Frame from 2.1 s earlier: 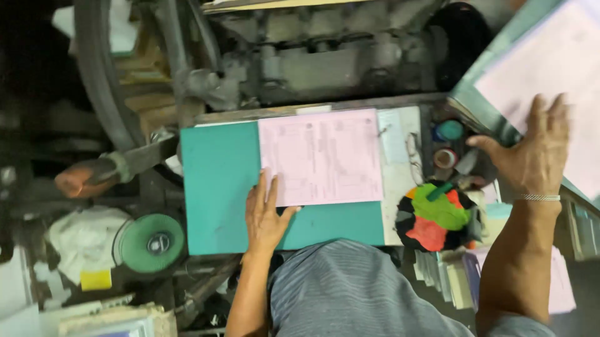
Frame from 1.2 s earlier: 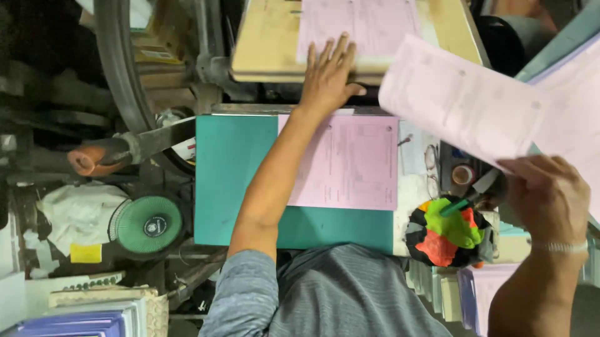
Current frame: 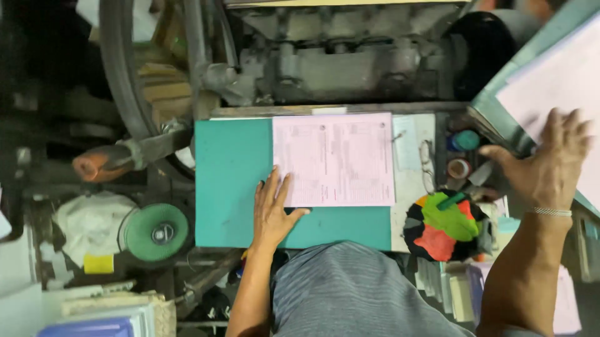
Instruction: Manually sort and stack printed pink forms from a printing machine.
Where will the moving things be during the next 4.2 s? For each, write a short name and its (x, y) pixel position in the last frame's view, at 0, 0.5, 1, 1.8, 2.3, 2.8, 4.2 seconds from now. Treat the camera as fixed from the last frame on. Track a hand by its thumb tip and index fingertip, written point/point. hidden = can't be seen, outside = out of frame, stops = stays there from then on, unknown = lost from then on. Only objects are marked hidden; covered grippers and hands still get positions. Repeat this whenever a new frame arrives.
pink printed form: (365, 42) (362, 49) (358, 57) (334, 168) (335, 160) (335, 160) hidden
pink printed form: (561, 94) (536, 141) (443, 108) (354, 33) stops
pink printed form: hidden (585, 110) (585, 110) (584, 122) (583, 128) (510, 138) hidden
pink printed form: hidden hidden hidden hidden hidden (565, 85) (572, 111)
left hand: (308, 215)/(289, 175) (440, 179)/(455, 153) (361, 107)/(349, 64) (311, 217)/(282, 174) (323, 206)/(296, 162) (421, 157)/(426, 148) (302, 210)/(286, 177)
right hand: (488, 145)/(552, 110) (500, 175)/(490, 168) (509, 154)/(497, 156) (413, 81)/(414, 51) (529, 164)/(536, 153) (521, 197)/(515, 194) (495, 160)/(544, 130)

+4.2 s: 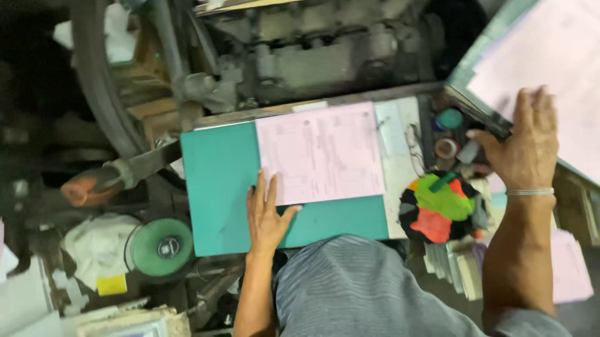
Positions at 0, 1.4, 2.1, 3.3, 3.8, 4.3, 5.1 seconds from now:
pink printed form: hidden (309, 145) (314, 161) (314, 161) hidden hidden hidden
pink printed form: (548, 70) (334, 31) hidden (316, 86) (289, 157) (303, 160) (303, 160)
pink printed form: hidden hidden (529, 67) (343, 33) (301, 26) (302, 29) (305, 36)
pink printed form: hidden hidden hidden hidden hidden (535, 65) (418, 74)
left hand: (298, 207)/(277, 177) (284, 189)/(285, 171) (302, 213)/(275, 177) (294, 120)/(297, 103) (300, 205)/(270, 175) (311, 190)/(281, 155) (333, 87)/(311, 46)
right hand: (481, 131)/(523, 93) (395, 41)/(390, 44) (477, 120)/(526, 82) (415, 55)/(411, 60) (366, 56)/(365, 31) (505, 121)/(520, 112) (479, 119)/(469, 125)

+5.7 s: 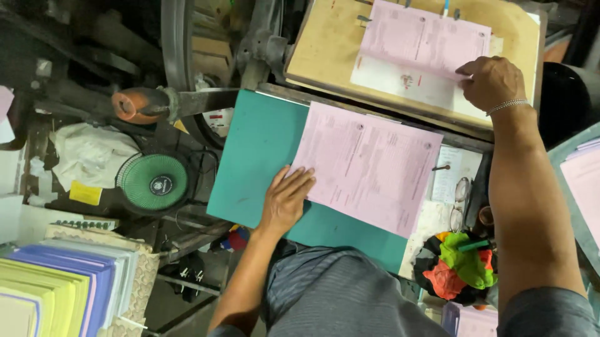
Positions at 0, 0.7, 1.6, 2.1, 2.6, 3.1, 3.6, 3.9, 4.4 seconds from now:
pink printed form: (367, 167) (442, 176) (442, 176) hidden hidden hidden hidden hidden hidden
pink printed form: (425, 40) hidden (442, 59) (386, 167) (424, 184) (424, 184) (424, 184) (424, 184) hidden
pink printed form: hidden outside (495, 99) (434, 49) (432, 56) (429, 63) (426, 72) (408, 124) (374, 174)
pink printed form: hidden hidden hidden hidden outside (594, 196) (503, 136) (444, 71) (426, 43)
left hand: (307, 194)/(312, 177) (337, 200)/(332, 152) (393, 113)/(395, 74) (319, 198)/(326, 182) (334, 214)/(328, 169) (468, 212)/(494, 187) (406, 120)/(403, 77) (352, 145)/(360, 129) (330, 219)/(316, 172)
right hand: (466, 81)/(463, 74) (549, 220)/(580, 206) (541, 158)/(528, 161) (476, 92)/(469, 82) (528, 187)/(593, 167) (541, 224)/(538, 207) (546, 192)/(534, 196) (493, 107)/(487, 109) (459, 110)/(470, 86)

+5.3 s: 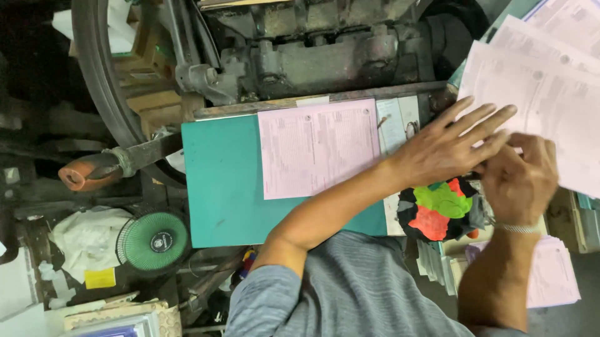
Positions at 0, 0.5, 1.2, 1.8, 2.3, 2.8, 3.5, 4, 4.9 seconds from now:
pink printed form: (321, 40) (320, 49) (311, 158) (311, 158) (311, 158) (311, 158) hidden hidden hidden
pink printed form: (534, 112) (397, 81) (311, 20) (311, 20) (311, 20) (323, 119) (313, 158) stops
pink printed form: (544, 45) (544, 45) (542, 92) (541, 117) (449, 118) (341, 40) hidden hidden (308, 134)
pink printed form: hidden hidden hidden (538, 65) (538, 65) (538, 65) (538, 65) (536, 123) (338, 43)
left hand: (472, 155)/(492, 131) (314, 108)/(300, 73) (281, 212)/(255, 175) (343, 168)/(340, 136) (353, 113)/(350, 86) (286, 154)/(287, 137) (291, 215)/(266, 180) (434, 172)/(451, 149) (277, 167)/(278, 151)
right hand: (507, 153)/(496, 144) (463, 110)/(457, 113) (350, 74)/(350, 35) (503, 159)/(501, 140) (515, 167)/(503, 172) (412, 54)/(404, 58) (457, 111)/(499, 71) (499, 157)/(492, 145) (409, 57)/(406, 59)

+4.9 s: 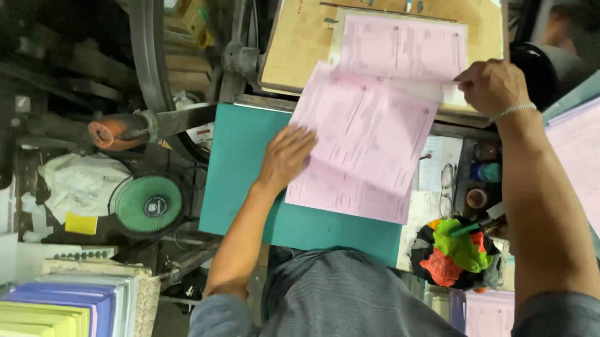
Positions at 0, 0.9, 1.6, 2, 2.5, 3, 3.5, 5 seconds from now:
pink printed form: (364, 129) (358, 162) (358, 162) (358, 162) hidden hidden hidden hidden
pink printed form: (403, 49) hidden (393, 31) (374, 99) (347, 157) (355, 152) (355, 152) hidden
pink printed form: hidden outside (495, 123) (416, 47) (416, 160) stops
pink printed form: hidden hidden hidden hidden hidden outside (523, 160) hidden
left hand: (309, 154)/(316, 138) (329, 190)/(319, 151) (387, 113)/(393, 68) (324, 126)/(329, 112) (310, 204)/(292, 160) (317, 199)/(304, 150) (448, 170)/(463, 154) (310, 197)/(298, 153)
right hand: (466, 82)/(462, 83) (524, 187)/(552, 171) (521, 199)/(512, 199) (475, 87)/(467, 92) (451, 84)/(452, 61) (535, 183)/(564, 166) (500, 192)/(489, 182) (513, 180)/(579, 165)

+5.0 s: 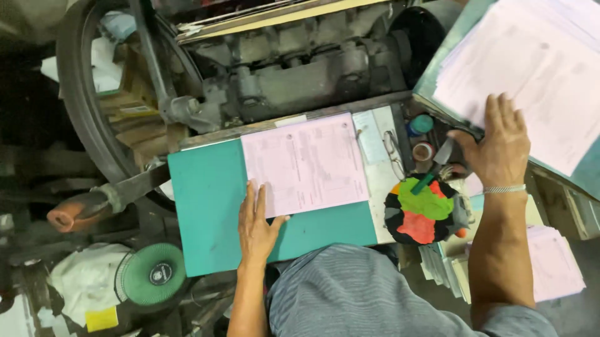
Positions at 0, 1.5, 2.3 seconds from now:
pink printed form: hidden (308, 183) (320, 158)
pink printed form: (520, 80) (308, 61) hidden
pink printed form: hidden (490, 102) (531, 96)
left hand: (289, 221)/(261, 186) (279, 225)/(272, 207) (326, 187)/(310, 158)
right hand: (455, 135)/(500, 101) (360, 74)/(350, 69) (487, 129)/(484, 113)

